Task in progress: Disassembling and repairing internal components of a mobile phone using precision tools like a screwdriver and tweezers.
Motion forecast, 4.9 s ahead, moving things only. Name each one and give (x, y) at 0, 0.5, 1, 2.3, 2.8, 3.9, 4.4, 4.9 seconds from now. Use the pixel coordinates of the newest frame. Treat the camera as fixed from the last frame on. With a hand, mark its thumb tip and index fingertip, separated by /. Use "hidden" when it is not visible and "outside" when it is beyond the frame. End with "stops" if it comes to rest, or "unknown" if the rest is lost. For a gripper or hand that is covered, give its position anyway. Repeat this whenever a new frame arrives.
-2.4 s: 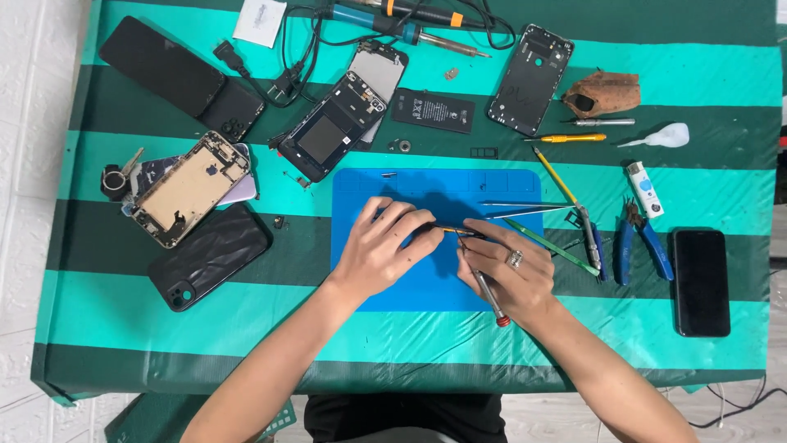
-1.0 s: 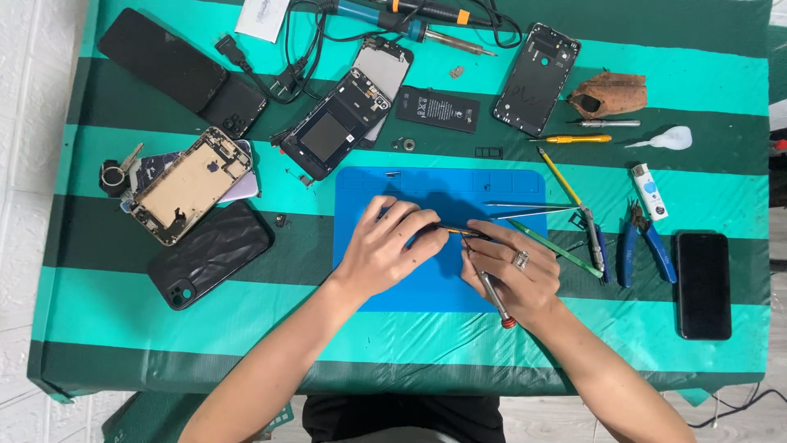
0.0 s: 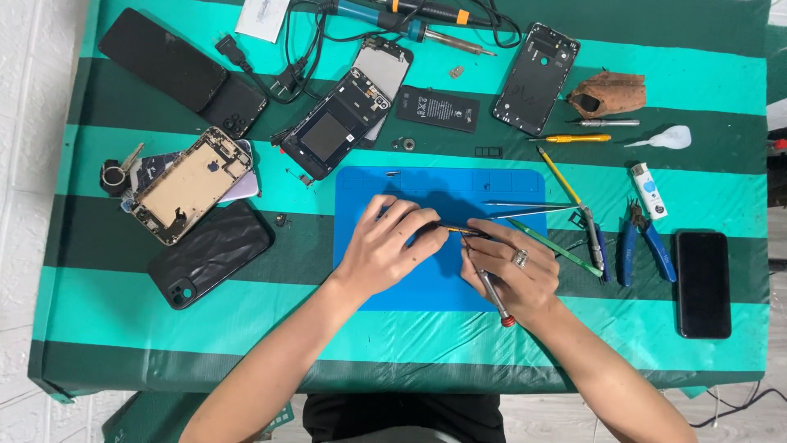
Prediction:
black smartphone with exposed edge: (440, 225) (441, 226) (441, 225) (438, 239) (436, 246) (431, 230) (433, 235) (437, 235)
silver precision screwdriver with red cap: (488, 287) (490, 287) (490, 286) (492, 307) (484, 302) (585, 218) (575, 214) (565, 210)
left hand: (438, 223)/(447, 234) (440, 225)/(445, 234) (439, 222)/(448, 231) (436, 243)/(449, 261) (440, 285)/(457, 287) (428, 234)/(436, 234) (426, 225)/(442, 243) (428, 231)/(445, 243)
right hand: (462, 246)/(466, 260) (460, 245)/(466, 260) (462, 244)/(466, 260) (465, 272)/(469, 282) (475, 300)/(475, 307) (578, 184)/(577, 183) (537, 206)/(529, 201) (466, 238)/(461, 247)

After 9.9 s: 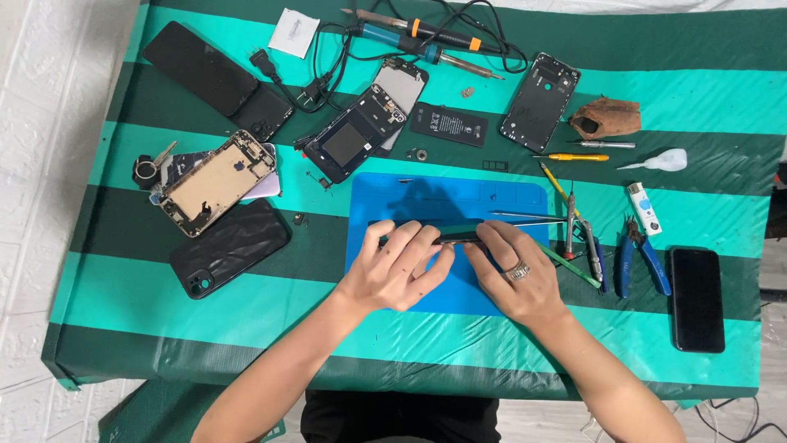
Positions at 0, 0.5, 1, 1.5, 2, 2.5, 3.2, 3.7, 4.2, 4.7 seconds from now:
black smartphone with exposed edge: (438, 235) (432, 255) (431, 301) (434, 289) (437, 275) (438, 272) (445, 249) (448, 240) (447, 234) (446, 225)
left hand: (439, 242)/(451, 252) (444, 303)/(449, 295) (432, 357)/(447, 352) (439, 349)/(455, 340) (442, 343)/(457, 323) (447, 330)/(459, 315) (450, 259)/(458, 272) (431, 233)/(456, 249) (433, 228)/(461, 237) (443, 231)/(440, 221)
right hand: (472, 253)/(467, 250) (476, 295)/(471, 293) (488, 372)/(466, 355) (477, 341)/(477, 336) (478, 332)/(477, 322) (482, 326)/(477, 316) (486, 274)/(473, 271) (481, 245)/(469, 254) (479, 240)/(465, 246) (479, 242)/(507, 188)

